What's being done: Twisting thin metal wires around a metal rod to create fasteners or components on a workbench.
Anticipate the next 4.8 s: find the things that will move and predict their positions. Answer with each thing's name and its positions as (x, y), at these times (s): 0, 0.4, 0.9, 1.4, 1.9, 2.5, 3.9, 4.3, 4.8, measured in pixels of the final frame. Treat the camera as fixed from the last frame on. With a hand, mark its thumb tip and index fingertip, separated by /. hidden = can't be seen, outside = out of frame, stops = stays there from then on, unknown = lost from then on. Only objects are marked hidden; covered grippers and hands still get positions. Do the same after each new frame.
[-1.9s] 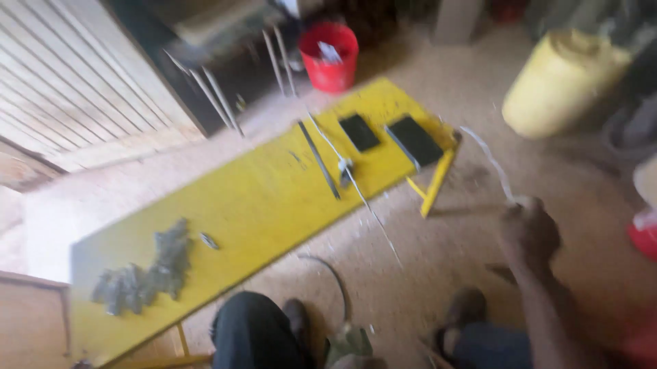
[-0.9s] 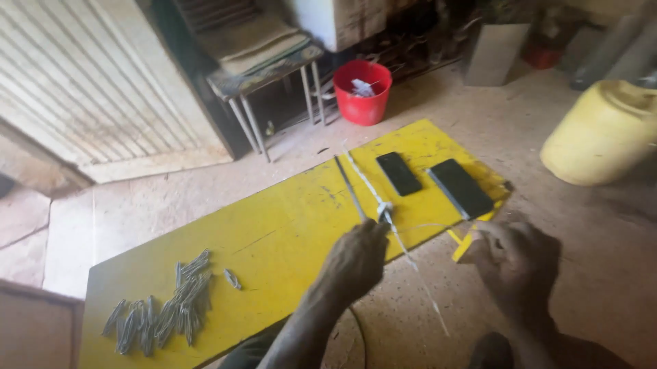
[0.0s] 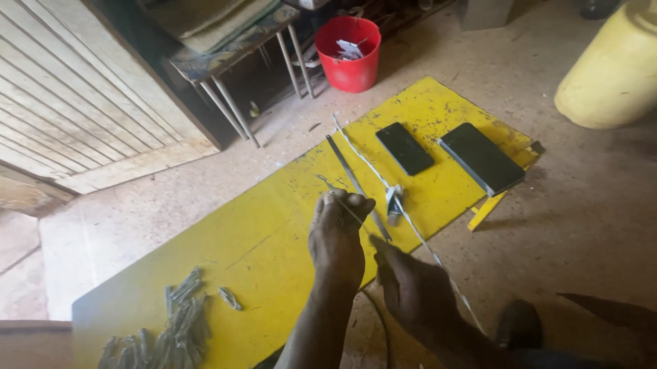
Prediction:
thin metal wire: (351, 212) (342, 249) (378, 235) (395, 227) (344, 215) (343, 213) (327, 237) (343, 245) (405, 251)
left hand: (331, 197)/(349, 200) (314, 211)/(319, 213) (348, 234)/(363, 198) (380, 237)/(375, 244) (317, 197)/(357, 208) (317, 198)/(355, 199) (290, 190)/(320, 200) (312, 197)/(337, 205) (387, 249)/(397, 252)
right hand: (381, 260)/(374, 236) (353, 269)/(347, 266) (422, 244)/(412, 234) (428, 227)/(436, 218) (373, 257)/(372, 274) (373, 249)/(379, 272) (373, 272)/(373, 266) (395, 255)/(399, 251) (434, 234)/(439, 227)

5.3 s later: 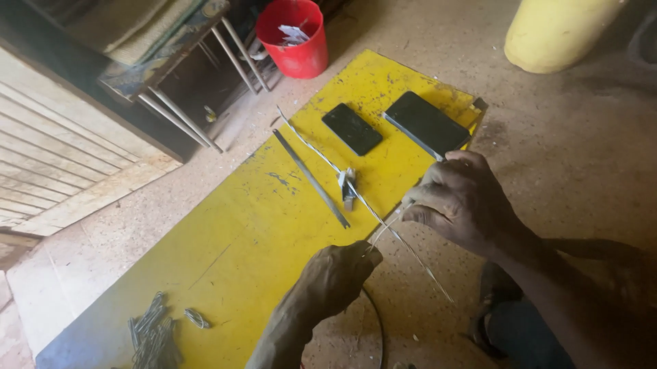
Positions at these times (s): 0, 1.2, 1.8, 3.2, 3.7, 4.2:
thin metal wire: (378, 236) (351, 200) (323, 211) (327, 232) (360, 226) (362, 242)
left hand: (362, 260)/(365, 269) (335, 218)/(359, 225) (311, 210)/(338, 184) (336, 209)/(330, 204) (345, 217)/(367, 227) (357, 229)/(374, 234)
right hand: (406, 217)/(410, 199) (394, 192)/(391, 186) (365, 220)/(359, 225) (337, 274)/(350, 277) (375, 214)/(388, 224) (377, 215)/(390, 216)

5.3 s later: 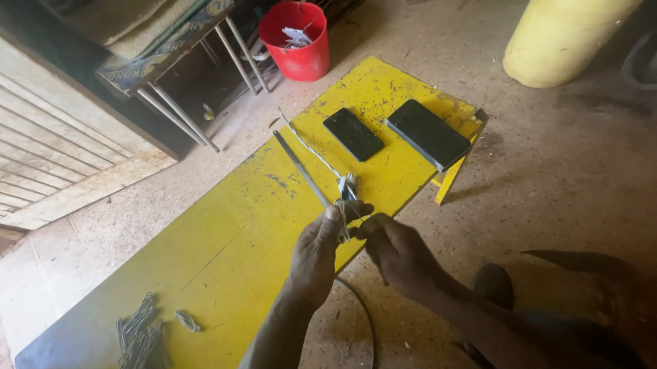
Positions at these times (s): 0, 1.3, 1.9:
thin metal wire: (343, 221) (330, 221) (363, 217)
left hand: (333, 210)/(372, 210) (334, 209)/(345, 215) (362, 220)/(377, 221)
right hand: (366, 228)/(353, 237) (344, 258)/(340, 250) (368, 224)/(361, 219)

